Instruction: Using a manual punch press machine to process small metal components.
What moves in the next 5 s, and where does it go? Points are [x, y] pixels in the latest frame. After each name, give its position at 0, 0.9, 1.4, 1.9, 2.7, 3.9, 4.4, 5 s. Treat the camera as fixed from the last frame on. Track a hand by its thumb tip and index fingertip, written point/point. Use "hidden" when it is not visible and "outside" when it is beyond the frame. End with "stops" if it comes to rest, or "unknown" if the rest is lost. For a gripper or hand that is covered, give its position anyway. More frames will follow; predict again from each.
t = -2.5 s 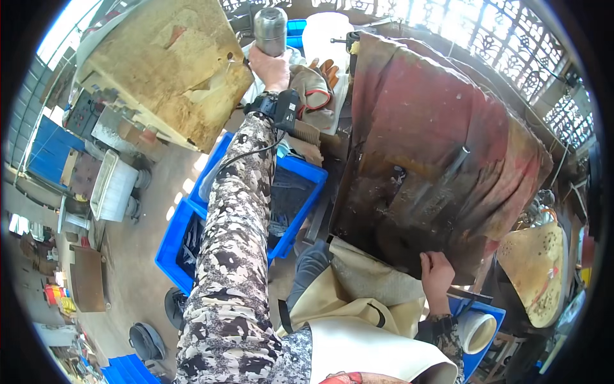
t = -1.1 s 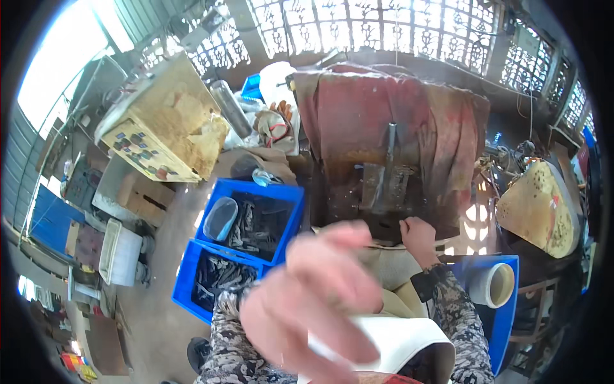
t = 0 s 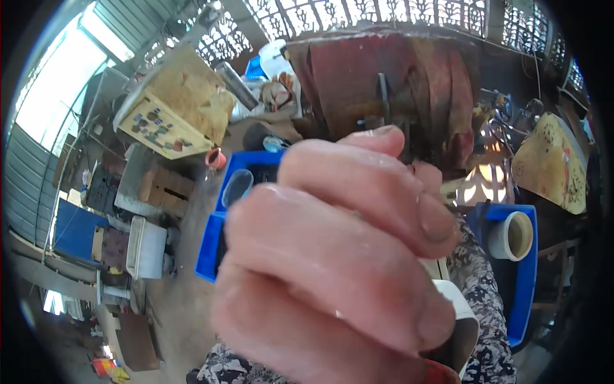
metal press lever: [384, 95] [384, 95] [384, 95] [383, 112] [383, 107] [380, 136] [379, 225] [370, 235]
left hand: [393, 382]/[380, 379] [435, 322]/[432, 325] [354, 364]/[365, 366] [288, 309]/[292, 300] [260, 253]/[263, 247] [291, 195]/[292, 189] [341, 175]/[344, 166] [341, 171]/[342, 174]
right hand: [408, 168]/[414, 173] [407, 170]/[413, 174] [410, 164]/[414, 168] [374, 84]/[385, 73] [372, 81]/[379, 74] [387, 133]/[390, 129] [369, 274]/[374, 269] [389, 226]/[393, 214]

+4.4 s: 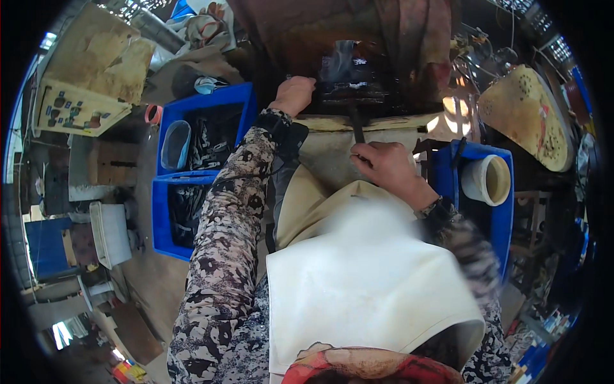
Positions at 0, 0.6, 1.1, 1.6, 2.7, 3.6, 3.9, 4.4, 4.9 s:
metal press lever: [356, 123] [345, 132] stops
dark flat metal strip: hidden [325, 65] hidden hidden hidden hidden [379, 86] stops
left hand: [311, 91]/[313, 83] [315, 85]/[314, 88] [295, 126]/[291, 129] [275, 197]/[271, 202] [215, 177]/[218, 176] [195, 218]/[194, 216] [205, 149]/[207, 145] [229, 131]/[227, 132] [221, 145]/[221, 142]
right hand: [358, 160]/[361, 155] [367, 121]/[367, 113] [369, 79]/[364, 81] [364, 84]/[361, 83] [393, 83]/[384, 71] [391, 80]/[387, 80] [383, 83]/[380, 85] [376, 91]/[379, 94] [375, 91]/[380, 93]

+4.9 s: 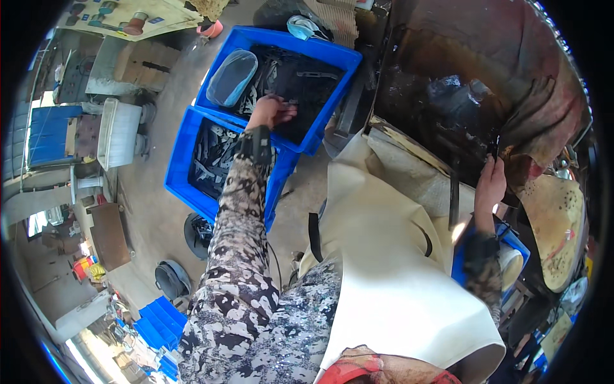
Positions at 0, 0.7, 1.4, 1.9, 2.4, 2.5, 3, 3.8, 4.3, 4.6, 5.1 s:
metal press lever: [455, 196] [455, 196] [455, 196] [482, 134] [496, 73] [492, 66] [495, 60] [497, 71] stops
dark flat metal strip: [497, 148] [494, 138] [491, 135] [497, 133] [494, 135] [495, 136] [491, 134] [498, 144] [494, 135] [495, 133] [520, 219]
dark flat metal strip: [287, 104] [442, 106] [448, 115] hidden hidden hidden hidden hidden hidden hidden hidden
dark flat metal strip: hidden hidden hidden hidden hidden hidden hidden hidden hidden [295, 102] [282, 101]
left hand: [287, 103]/[288, 97] [427, 100]/[433, 97] [418, 100]/[434, 99] [441, 210]/[454, 209] [513, 53]/[513, 40] [511, 44]/[508, 30] [496, 37]/[491, 20] [293, 91]/[291, 92] [273, 104]/[274, 101] [292, 94]/[294, 86] [280, 105]/[276, 97]
right hand: [490, 157]/[491, 158] [489, 150]/[489, 152] [485, 147]/[486, 149] [490, 144]/[488, 150] [488, 145]/[490, 145] [488, 146]/[490, 145] [483, 144]/[487, 143] [492, 152]/[494, 150] [488, 146]/[490, 150] [487, 144]/[491, 145] [516, 220]/[514, 215]

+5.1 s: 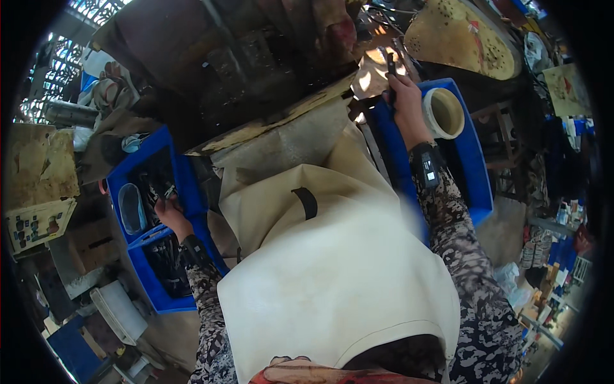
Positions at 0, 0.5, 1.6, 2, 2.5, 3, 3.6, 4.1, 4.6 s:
metal press lever: [221, 29] [221, 29] [221, 29] [233, 18] hidden hidden hidden [212, 19] [213, 20]
dark flat metal strip: [391, 71] [397, 99] hidden hidden hidden hidden hidden hidden hidden
dark flat metal strip: [168, 194] [169, 191] [169, 192] hidden hidden hidden [152, 203] [141, 174] [142, 174]
left hand: [168, 198]/[163, 195] [169, 197]/[164, 192] [172, 197]/[165, 189] [179, 187]/[177, 179] [171, 222]/[167, 215] [195, 248]/[189, 239] [176, 201]/[158, 198] [170, 173]/[148, 178] [172, 173]/[152, 179]
right hand: [388, 76]/[385, 77] [398, 94]/[402, 97] [322, 2]/[327, 2] outside outside [239, 0]/outside outside outside outside

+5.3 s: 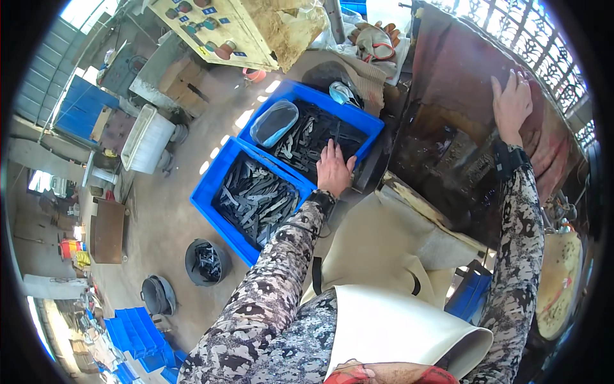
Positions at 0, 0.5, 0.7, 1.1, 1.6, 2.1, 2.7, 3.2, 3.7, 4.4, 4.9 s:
metal press lever: [489, 140] [489, 140] [489, 140] [483, 145] [475, 151] [466, 157] [461, 224] [458, 231] [453, 237] stops
dark flat metal strip: [338, 133] [336, 134] [337, 134] [337, 135] [337, 134] [345, 131] hidden hidden hidden [448, 166] [441, 173]
dark flat metal strip: hidden hidden hidden hidden hidden hidden hidden hidden [470, 192] [491, 280] [486, 282]
left hand: [353, 158]/[337, 144] [354, 159]/[337, 145] [354, 159]/[338, 145] [354, 159]/[337, 145] [355, 160]/[338, 145] [353, 157]/[348, 142] [428, 169]/[428, 170] [423, 169]/[420, 170] [456, 196]/[449, 195] [433, 159]/[440, 158] [428, 166]/[439, 169]
right hand: [497, 78]/[514, 72] [503, 76]/[514, 67] [509, 81]/[516, 69] [514, 91]/[514, 70] [512, 94]/[514, 76] [489, 171]/[485, 148] [434, 243]/[434, 235] [440, 215]/[442, 208] [480, 185]/[477, 188] [493, 280]/[493, 278] [490, 281]/[491, 280]

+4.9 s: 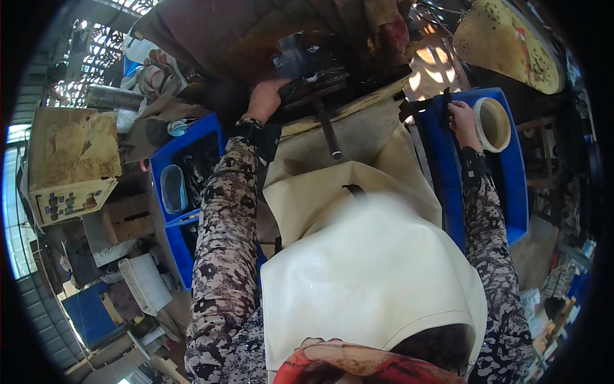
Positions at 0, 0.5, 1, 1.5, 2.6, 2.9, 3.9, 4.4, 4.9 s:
metal press lever: [328, 132] [328, 132] [328, 132] [322, 131] [275, 19] [270, 19] [271, 34] stops
left hand: [279, 90]/[290, 80] [274, 91]/[286, 83] [271, 97]/[277, 83] [229, 146]/[225, 131] [232, 178]/[225, 169] [231, 180]/[226, 171] [213, 215]/[210, 211] [240, 220]/[240, 221] [235, 230]/[230, 228]
right hand: [448, 104]/[449, 101] [445, 104]/[446, 103] [444, 104]/[443, 104] [339, 155]/[325, 122] [262, 7]/[272, 3] [257, 9]/[273, 3] [337, 73]/[343, 69] [340, 71]/[346, 67] [334, 72]/[341, 68]

